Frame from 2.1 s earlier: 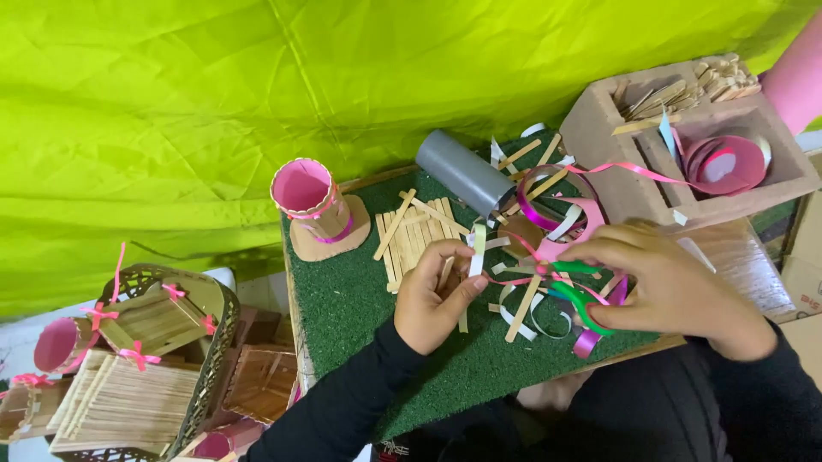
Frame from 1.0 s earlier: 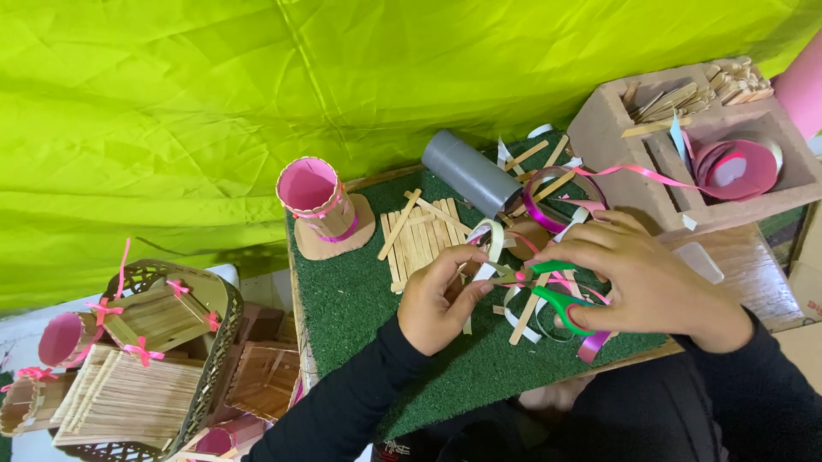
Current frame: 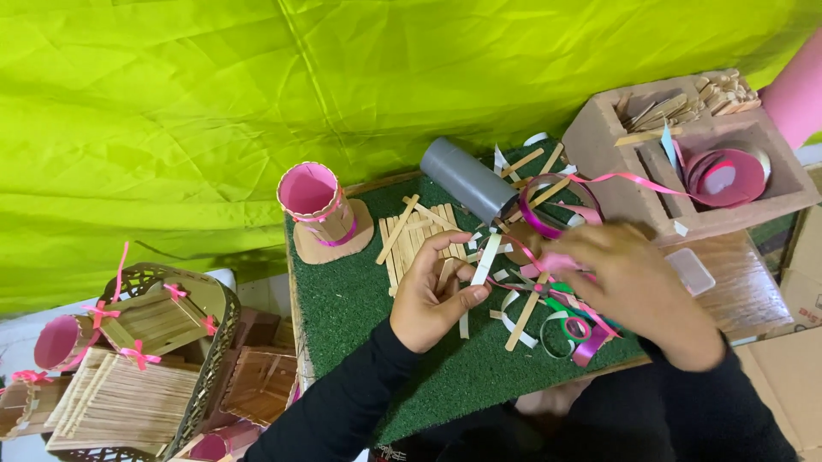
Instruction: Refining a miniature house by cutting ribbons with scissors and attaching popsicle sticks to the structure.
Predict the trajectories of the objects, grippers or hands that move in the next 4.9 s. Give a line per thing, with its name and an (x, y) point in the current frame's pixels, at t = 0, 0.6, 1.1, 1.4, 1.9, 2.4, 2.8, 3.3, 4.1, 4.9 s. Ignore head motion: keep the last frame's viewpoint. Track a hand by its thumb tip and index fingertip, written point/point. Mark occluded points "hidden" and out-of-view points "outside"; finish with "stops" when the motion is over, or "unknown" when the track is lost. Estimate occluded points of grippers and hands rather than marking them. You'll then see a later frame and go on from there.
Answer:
green-handled scissors: (550, 291) (577, 287) stops
white tape roll: (485, 261) (492, 268) (535, 278) (550, 270) (559, 264) stops
wooden popsicle stick: (446, 273) (452, 277) (450, 274) (442, 286) (450, 285) (464, 275) (466, 277) (466, 277) (433, 245) (462, 272)
left hand: (482, 296)/(470, 237) (489, 296)/(468, 232) (462, 282)/(469, 266) (450, 262)/(467, 263) (450, 260)/(466, 247) (463, 258)/(471, 242) (466, 262)/(471, 246) (468, 263)/(471, 250) (426, 240)/(429, 224) (444, 250)/(446, 234)
right hand: (561, 277)/(546, 248) (503, 236)/(505, 239) (539, 218)/(544, 216) (552, 216)/(559, 212) (487, 258)/(488, 266) (470, 251)/(471, 260) (468, 252)/(468, 258) (471, 255)/(465, 261) (452, 272)/(470, 227) (461, 252)/(462, 266)

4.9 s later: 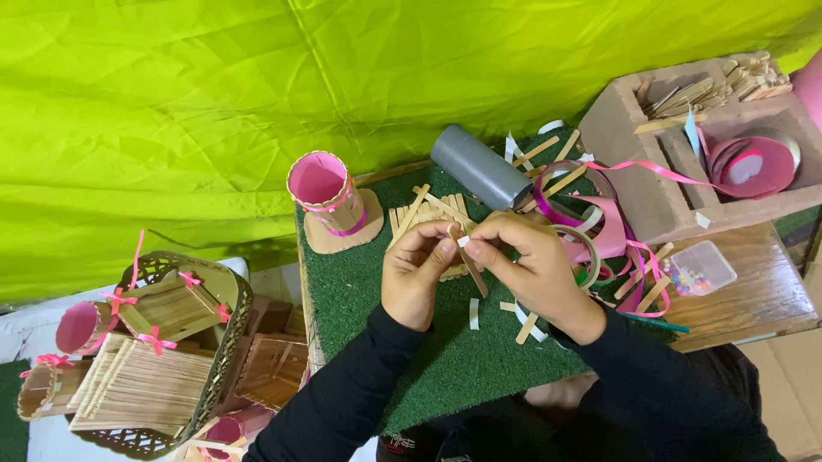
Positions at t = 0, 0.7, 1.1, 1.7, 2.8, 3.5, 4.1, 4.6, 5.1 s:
white tape roll: (569, 257) (569, 257) (569, 257) (569, 257) (550, 256) (510, 261) (527, 273) (513, 257) (509, 255)
wooden popsicle stick: (469, 262) (469, 261) (471, 257) (481, 274) (459, 226) (443, 197) (482, 218) (467, 209) (453, 199)
left hand: (452, 239)/(454, 223) (463, 247)/(462, 232) (470, 253)/(469, 241) (472, 258)/(467, 244) (465, 255)/(464, 245) (483, 269)/(450, 207) (517, 302)/(498, 233) (496, 293)/(483, 228) (491, 290)/(473, 219)
right hand: (468, 242)/(469, 256) (466, 245)/(465, 258) (474, 248)/(473, 260) (467, 251)/(493, 253) (552, 285)/(561, 272) (526, 304)/(520, 295) (526, 289)/(526, 255) (609, 301)/(612, 271) (613, 284)/(591, 255)

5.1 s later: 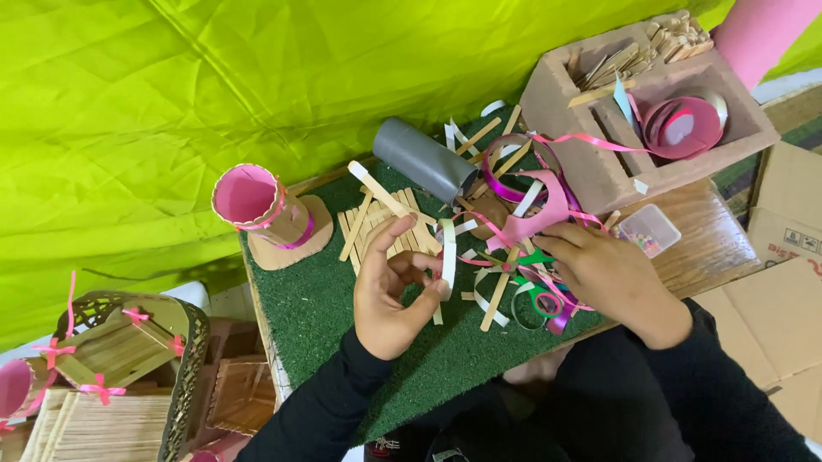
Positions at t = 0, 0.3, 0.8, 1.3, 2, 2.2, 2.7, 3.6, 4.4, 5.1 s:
green-handled scissors: (532, 266) (523, 266) (516, 220) (495, 244) (521, 251) (525, 275) (517, 283) (522, 288) (538, 272) (525, 290)
white tape roll: (444, 257) (444, 255) (443, 255) (439, 253) (445, 262) (451, 259) (459, 263) (461, 265) (444, 254) (442, 256)
wooden popsicle stick: (390, 203) (387, 198) (381, 201) (379, 200) (390, 205) (403, 208) (418, 213) (425, 217) (395, 207) (396, 209)
left hand: (442, 290)/(413, 221) (441, 288)/(407, 217) (440, 282)/(401, 220) (437, 279)/(398, 219) (438, 293)/(403, 217) (439, 297)/(415, 223) (450, 303)/(431, 231) (454, 305)/(436, 233) (436, 291)/(409, 223) (439, 286)/(410, 224)
right hand: (566, 264)/(542, 238) (573, 264)/(553, 235) (560, 225)/(552, 203) (494, 251)/(521, 206) (550, 283)/(538, 220) (567, 306)/(534, 249) (551, 313)/(521, 267) (557, 317)/(534, 282) (568, 296)/(569, 248) (510, 258)/(514, 253)

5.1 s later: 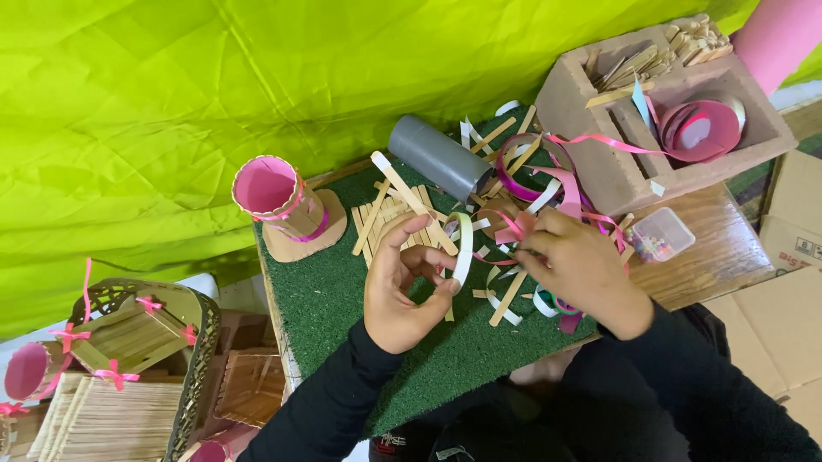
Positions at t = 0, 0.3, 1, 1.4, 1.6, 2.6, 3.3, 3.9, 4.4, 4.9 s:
white tape roll: (459, 250) (462, 252) (465, 258) (473, 270) (469, 271) (473, 278) (479, 281) (485, 267) (480, 279) (480, 279)
wooden popsicle stick: (414, 201) (419, 202) (423, 203) (441, 209) (435, 206) (438, 214) (447, 224) (511, 184) (448, 225) (395, 193)
left hand: (454, 281)/(427, 218) (454, 283)/(430, 221) (458, 287)/(432, 215) (462, 291)/(448, 219) (456, 290)/(443, 217) (467, 301)/(447, 223) (475, 307)/(455, 230) (493, 300)/(519, 289) (469, 255)/(473, 232) (420, 221)/(426, 248)
right hand: (522, 256)/(526, 251) (504, 250)/(520, 248) (522, 238)/(519, 239) (493, 250)/(490, 254) (480, 246)/(479, 251) (473, 234)/(477, 239) (469, 238)/(491, 235) (533, 220)/(573, 216) (490, 263)/(495, 253) (447, 236)/(440, 243)

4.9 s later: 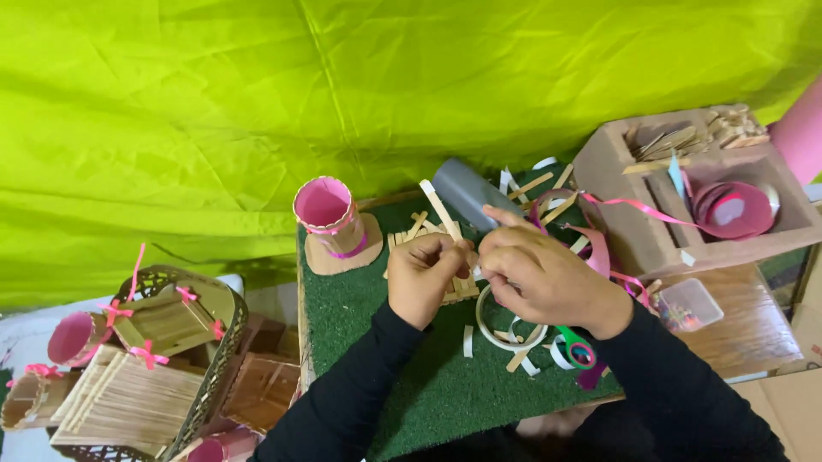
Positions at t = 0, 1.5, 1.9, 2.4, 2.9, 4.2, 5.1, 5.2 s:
wooden popsicle stick: (444, 218) (450, 219) (454, 220) (449, 224) (451, 220) (486, 256) stops
left hand: (462, 247)/(464, 273) (464, 255)/(471, 272) (466, 255)/(469, 277) (470, 254)/(474, 279) (469, 254)/(471, 276) (487, 268)/(493, 249) (482, 278)/(493, 254) (481, 279)/(494, 257)
right hand: (488, 265)/(482, 270) (475, 274)/(476, 274) (478, 273)/(479, 276) (482, 262)/(486, 266) (481, 264)/(488, 265) (495, 249)/(515, 238) (492, 254)/(514, 264) (491, 257)/(510, 268)

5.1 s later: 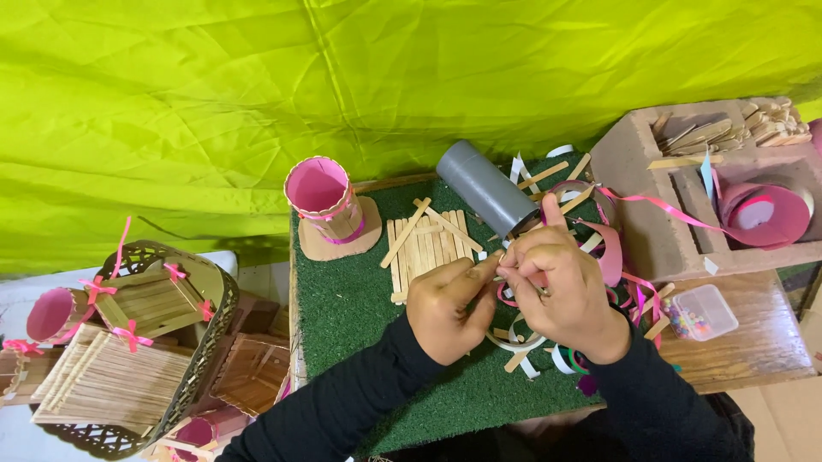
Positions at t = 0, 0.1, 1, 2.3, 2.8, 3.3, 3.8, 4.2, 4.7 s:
right hand: (502, 257)/(526, 271) (501, 261)/(522, 275) (516, 248)/(519, 263) (508, 261)/(539, 282) (511, 262)/(538, 286) (508, 261)/(530, 269) (516, 253)/(517, 271) (515, 258)/(530, 282) (510, 255)/(534, 283)

